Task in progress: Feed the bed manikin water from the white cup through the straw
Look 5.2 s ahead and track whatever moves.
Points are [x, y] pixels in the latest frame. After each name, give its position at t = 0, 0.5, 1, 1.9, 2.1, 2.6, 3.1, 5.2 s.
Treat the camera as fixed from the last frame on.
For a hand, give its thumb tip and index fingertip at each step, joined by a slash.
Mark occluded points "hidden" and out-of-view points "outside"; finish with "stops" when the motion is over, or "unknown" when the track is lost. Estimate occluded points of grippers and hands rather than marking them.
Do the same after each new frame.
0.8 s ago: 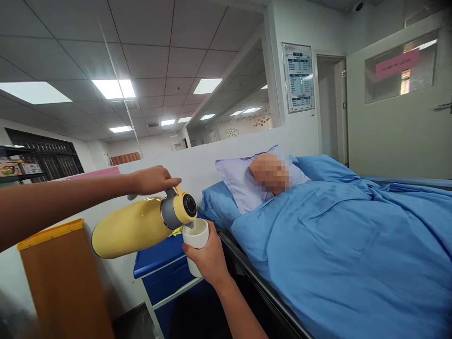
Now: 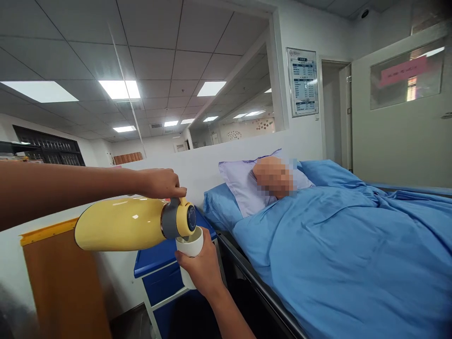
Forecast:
yellow thermos jug: [133, 223] [133, 222] [140, 224] [158, 221] [157, 221] [154, 224] [153, 228] [149, 223]
white cup with straw: [190, 256] [191, 258] [192, 261] [195, 261] [194, 262] [191, 264] [190, 265] [217, 244]
left hand: [186, 191]/[165, 198] [194, 192]/[171, 201] [203, 199]/[178, 204] [213, 202]/[189, 204] [214, 203]/[190, 204] [209, 204]/[185, 208] [206, 208]/[182, 210] [136, 205]/[136, 206]
right hand: [178, 253]/[190, 232] [180, 254]/[191, 233] [181, 256]/[191, 234] [184, 254]/[193, 233] [184, 253]/[193, 233] [180, 256]/[190, 236] [178, 257]/[189, 238] [212, 237]/[217, 231]

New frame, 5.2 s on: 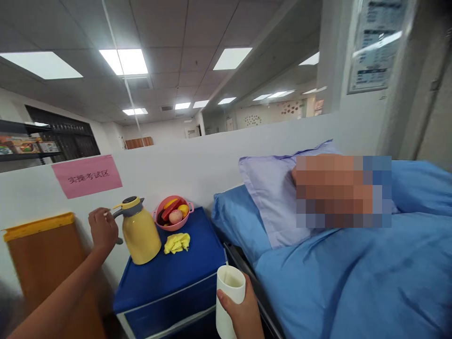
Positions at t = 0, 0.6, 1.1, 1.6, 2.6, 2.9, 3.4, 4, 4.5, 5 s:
white cup with straw: [230, 301] [345, 296] [415, 260] [398, 244] [407, 254] stops
yellow cloth: [177, 243] [194, 236] [282, 241] [346, 203] [341, 216] [346, 217] stops
left hand: [116, 214]/[119, 214] [194, 248]/[195, 246] [269, 238]/[253, 229] [317, 204]/[295, 199] [328, 217]/[309, 212] [332, 218]/[314, 213] stops
right hand: [222, 288]/[230, 271] [333, 293]/[330, 264] [394, 240]/[398, 234] [381, 230]/[380, 225] [407, 235]/[379, 232] [411, 230]/[378, 229] [411, 231]/[378, 227] [406, 233]/[380, 230] stops

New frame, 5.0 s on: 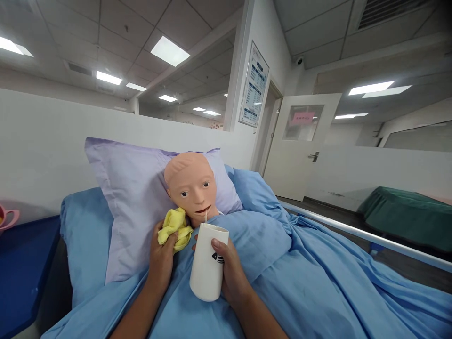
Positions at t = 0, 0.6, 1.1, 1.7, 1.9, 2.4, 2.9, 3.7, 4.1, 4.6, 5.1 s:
white cup with straw: [208, 262] [209, 262] [210, 262] [223, 255] [231, 250] [230, 250] stops
yellow cloth: [175, 229] [176, 229] [176, 228] [185, 237] [219, 214] [211, 214] [211, 228] [216, 213] [205, 228] [213, 216] [207, 233]
left hand: [176, 229]/[168, 220] [176, 229]/[167, 219] [176, 229]/[168, 220] [188, 242]/[175, 225] [214, 229]/[227, 212] [210, 227]/[218, 214] [210, 238]/[219, 226] [212, 231]/[226, 224] [206, 240]/[217, 232] [216, 230]/[225, 221] [200, 246]/[213, 235]
right hand: [213, 238]/[204, 236] [212, 239]/[203, 237] [210, 243]/[207, 234] [224, 242]/[229, 231] [236, 232]/[236, 225] [232, 231]/[233, 224] [232, 231]/[232, 226] stops

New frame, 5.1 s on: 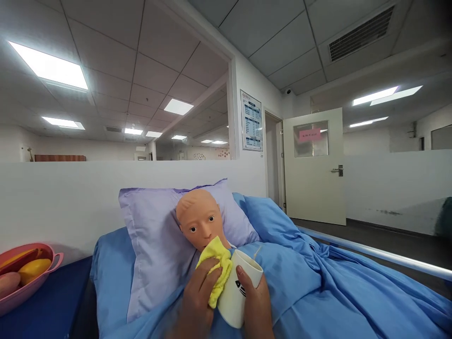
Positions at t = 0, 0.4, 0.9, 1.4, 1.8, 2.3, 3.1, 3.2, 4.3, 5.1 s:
white cup with straw: [239, 288] [237, 288] [230, 294] [221, 299] [223, 296] [222, 296] [225, 296] stops
yellow cloth: [215, 266] [217, 254] [197, 284] [177, 283] [179, 284] [180, 287] stops
left hand: [210, 281]/[221, 268] [221, 263]/[227, 253] [190, 308]/[189, 282] [172, 293]/[162, 278] [173, 295]/[166, 278] [174, 296]/[167, 279] [175, 294]/[168, 279] [174, 295]/[168, 280] stops
right hand: [237, 262]/[240, 260] [237, 262]/[240, 260] [227, 276]/[230, 267] [216, 282]/[217, 275] [219, 271]/[219, 271] [220, 271]/[221, 271] [226, 264]/[223, 269] [225, 264]/[224, 270] [229, 266]/[226, 270] [227, 267]/[226, 273]

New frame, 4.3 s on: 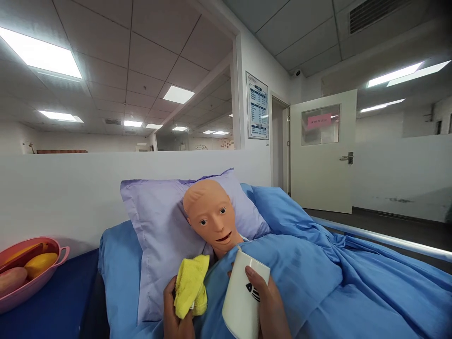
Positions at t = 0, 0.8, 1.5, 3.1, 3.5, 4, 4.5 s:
white cup with straw: [244, 295] [245, 297] [259, 312] hidden [252, 305] [178, 319] [111, 331]
yellow cloth: [191, 284] [192, 284] [208, 262] [231, 257] [224, 260] outside outside
left hand: [185, 294]/[177, 276] [188, 295]/[178, 276] [202, 275]/[198, 258] [235, 271]/[240, 255] [228, 274]/[232, 260] outside outside
right hand: [246, 263]/[241, 266] [245, 264]/[241, 269] [241, 280]/[250, 267] unknown

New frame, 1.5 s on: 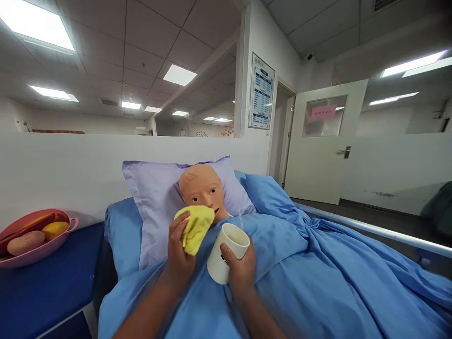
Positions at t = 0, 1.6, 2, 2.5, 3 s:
white cup with straw: [227, 253] hidden [224, 251] [170, 260] [121, 268]
yellow cloth: [196, 227] [215, 224] [210, 228] [68, 305] outside
left hand: [191, 237]/[187, 223] [218, 235]/[222, 223] [212, 238]/[217, 228] [63, 309]/[81, 293] outside

